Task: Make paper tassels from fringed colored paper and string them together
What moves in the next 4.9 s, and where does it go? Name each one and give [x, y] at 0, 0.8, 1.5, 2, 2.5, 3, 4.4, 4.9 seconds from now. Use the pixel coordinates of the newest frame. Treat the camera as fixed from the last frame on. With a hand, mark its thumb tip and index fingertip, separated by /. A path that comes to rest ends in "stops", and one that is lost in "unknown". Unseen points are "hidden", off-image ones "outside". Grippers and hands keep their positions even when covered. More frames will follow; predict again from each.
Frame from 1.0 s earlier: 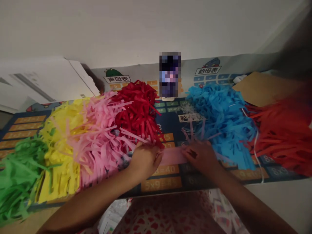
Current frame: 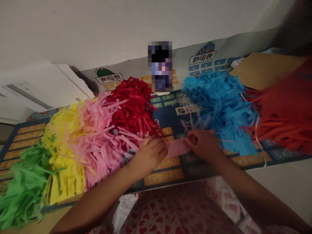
pink fringed paper sheet: [176, 148] [176, 148] [168, 145] [168, 145] [168, 145] [169, 144] [167, 143] [167, 142]
left hand: [165, 152]/[166, 151] [165, 164]/[165, 158] [157, 153]/[158, 151] [156, 146]/[152, 153] [157, 145]/[152, 152] [160, 152]/[165, 149] [154, 144]/[153, 148] [154, 143]/[152, 148]
right hand: [187, 137]/[189, 137] [191, 156]/[188, 152] [178, 145]/[180, 145] [177, 140]/[183, 143] [177, 140]/[184, 142] [178, 143]/[180, 145] [178, 138]/[183, 140] [178, 137]/[184, 139]

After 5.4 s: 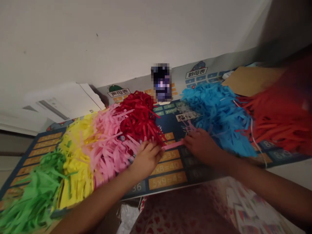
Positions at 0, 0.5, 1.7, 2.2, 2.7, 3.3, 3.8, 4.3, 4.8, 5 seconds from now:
pink fringed paper sheet: [173, 145] [169, 145] [171, 147] [168, 144] [161, 145] [162, 175] [150, 160] [155, 159] stops
left hand: [162, 153]/[164, 152] [167, 150]/[164, 149] [162, 147]/[162, 147] [168, 150]/[166, 151] [159, 145]/[163, 144] [165, 152]/[174, 148] [151, 132]/[151, 138] [158, 134]/[160, 141] [162, 137]/[164, 142] [162, 137]/[163, 143]
right hand: [186, 146]/[182, 145] [173, 145]/[176, 145] [177, 141]/[181, 144] [172, 147]/[170, 148] [165, 149]/[161, 144] [170, 151]/[171, 151] [197, 99]/[194, 100] [193, 118]/[193, 119] [193, 117]/[194, 119] [179, 124]/[178, 125]

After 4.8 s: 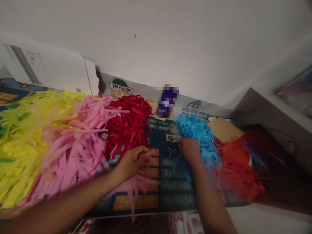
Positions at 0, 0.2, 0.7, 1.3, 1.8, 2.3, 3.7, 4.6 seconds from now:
left hand: [154, 152]/[151, 158] [155, 152]/[151, 158] [149, 150]/[149, 150] [152, 152]/[153, 154] [151, 152]/[152, 156] [150, 153]/[152, 155] [152, 160]/[151, 159] [152, 153]/[148, 153]
right hand: [182, 142]/[181, 144] [170, 144]/[168, 145] [152, 150]/[152, 150] [154, 151]/[152, 152] [155, 151]/[152, 153] [153, 153]/[152, 155] [152, 158]/[153, 159] [154, 153]/[151, 153]

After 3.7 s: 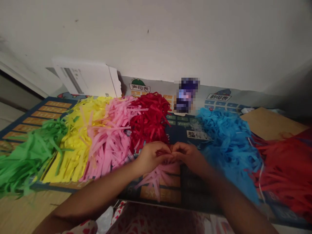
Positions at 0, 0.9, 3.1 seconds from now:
left hand: [173, 156]/[171, 155] [172, 149]/[168, 148] unknown
right hand: [172, 154]/[174, 155] [174, 149]/[171, 149] [295, 144]/[285, 147]

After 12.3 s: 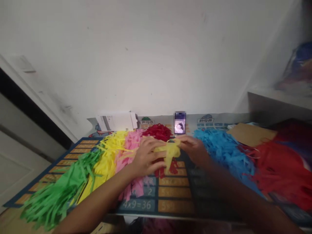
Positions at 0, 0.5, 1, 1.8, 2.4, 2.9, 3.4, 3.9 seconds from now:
yellow fringed paper sheet: [169, 151] [191, 169] [186, 161] [174, 187] [182, 191] [183, 187] [180, 191] [180, 189]
left hand: [162, 156]/[165, 151] [189, 161]/[187, 155] [179, 156]/[179, 154] [160, 215]/[165, 194] [179, 204]/[184, 196] [182, 205]/[187, 199] [171, 196]/[173, 196] [170, 183]/[169, 186]
right hand: [177, 142]/[175, 143] [200, 159]/[200, 158] [188, 155]/[185, 154] [189, 197]/[185, 200] [212, 203]/[203, 187] [197, 207]/[190, 194] [195, 203]/[191, 194] [189, 184]/[191, 189]

